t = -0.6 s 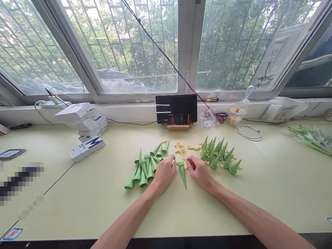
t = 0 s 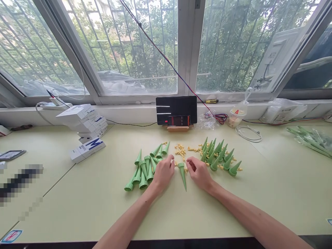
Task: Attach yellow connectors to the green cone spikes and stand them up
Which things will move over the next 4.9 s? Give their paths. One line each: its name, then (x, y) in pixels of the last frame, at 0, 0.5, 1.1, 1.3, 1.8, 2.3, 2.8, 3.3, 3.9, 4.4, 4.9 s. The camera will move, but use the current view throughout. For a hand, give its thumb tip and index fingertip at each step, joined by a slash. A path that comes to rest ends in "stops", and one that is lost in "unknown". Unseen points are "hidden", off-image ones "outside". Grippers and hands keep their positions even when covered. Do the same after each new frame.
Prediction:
left hand: (172, 161)/(175, 163) (177, 159)/(179, 160) (180, 163)/(183, 164) (180, 163)/(182, 166) (179, 162)/(181, 167) (179, 162)/(181, 167) (181, 163)/(182, 169) (181, 163)/(183, 166) (181, 162)/(182, 167) (181, 163)/(183, 167) (181, 163)/(184, 164)
right hand: (188, 163)/(187, 166) (188, 162)/(186, 157) (184, 167)/(181, 167) (186, 165)/(183, 166) (186, 164)/(184, 165) (188, 162)/(186, 162) stops

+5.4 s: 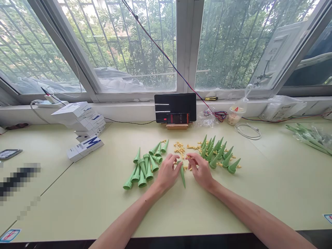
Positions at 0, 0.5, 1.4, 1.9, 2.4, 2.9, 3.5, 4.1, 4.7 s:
green cone spike: (182, 172) (181, 172) (176, 163) stops
left hand: (181, 162)/(181, 160) (181, 163)/(181, 163) (176, 155)/(175, 154) (176, 155)/(176, 155) (176, 155)/(175, 155) (179, 157)/(177, 154) (182, 160)/(181, 154) stops
right hand: (190, 159)/(186, 158) (189, 160)/(186, 158) (189, 159)/(186, 158) (187, 160)/(184, 160) (187, 161)/(183, 160) stops

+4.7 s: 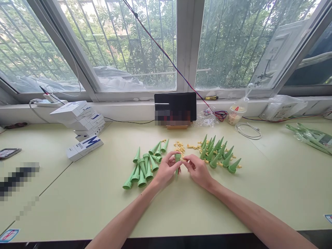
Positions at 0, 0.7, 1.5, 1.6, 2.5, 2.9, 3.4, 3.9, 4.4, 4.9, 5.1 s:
right hand: (185, 162)/(183, 162) (185, 162)/(183, 162) (186, 161)/(184, 163) (185, 162)/(183, 163) (185, 162)/(184, 163) (186, 161)/(185, 162) (186, 161)/(185, 163) (187, 160)/(187, 166) (185, 162)/(187, 166) (185, 161)/(189, 168) (186, 161)/(191, 169)

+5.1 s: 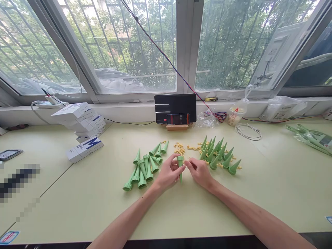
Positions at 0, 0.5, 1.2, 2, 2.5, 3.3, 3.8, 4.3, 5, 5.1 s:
right hand: (186, 162)/(192, 170) (186, 162)/(193, 171) (186, 162)/(186, 165) (186, 162)/(187, 167) (186, 163)/(188, 169) (186, 162)/(188, 168) (187, 162)/(189, 169) (186, 162)/(186, 165) (187, 162)/(187, 167) (186, 162)/(185, 163)

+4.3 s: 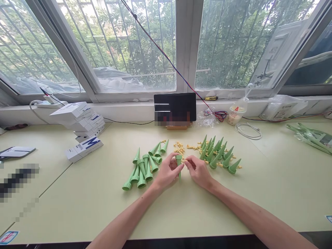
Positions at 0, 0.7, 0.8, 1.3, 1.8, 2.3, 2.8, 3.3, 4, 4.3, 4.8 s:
right hand: (186, 162)/(186, 165) (186, 161)/(187, 167) (186, 162)/(184, 162) (186, 162)/(186, 166) (187, 161)/(191, 169) (185, 163)/(185, 164) (186, 162)/(188, 168) (187, 162)/(192, 170) (187, 162)/(188, 168) (187, 162)/(190, 169) (187, 162)/(191, 169)

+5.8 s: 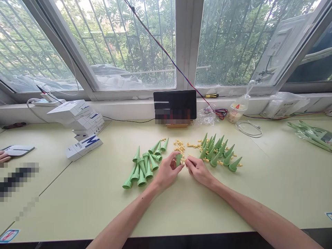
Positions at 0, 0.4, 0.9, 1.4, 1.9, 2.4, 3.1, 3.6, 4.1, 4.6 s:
green cone spike: (178, 163) (178, 163) (180, 163) (179, 165) (179, 163) (179, 163) (178, 161) (182, 162) (188, 167) (218, 170)
small yellow connector: (184, 160) (184, 161) (184, 161) (183, 161) (183, 160) (184, 160) (182, 157) (180, 160) (189, 170) hidden
left hand: (184, 165)/(182, 155) (184, 165)/(182, 156) (185, 162)/(183, 155) (181, 159)/(184, 155) (184, 162)/(183, 154) (185, 164)/(183, 154) (183, 159)/(179, 154) (178, 154)/(175, 160) (178, 154)/(171, 165) (184, 161)/(176, 169)
right hand: (186, 160)/(190, 169) (185, 159)/(191, 169) (186, 158)/(188, 168) (189, 160)/(187, 169) (186, 161)/(186, 166) (187, 159)/(190, 168) (187, 158)/(189, 165) (184, 166)/(181, 163) (192, 164)/(191, 165) (216, 163)/(219, 169)

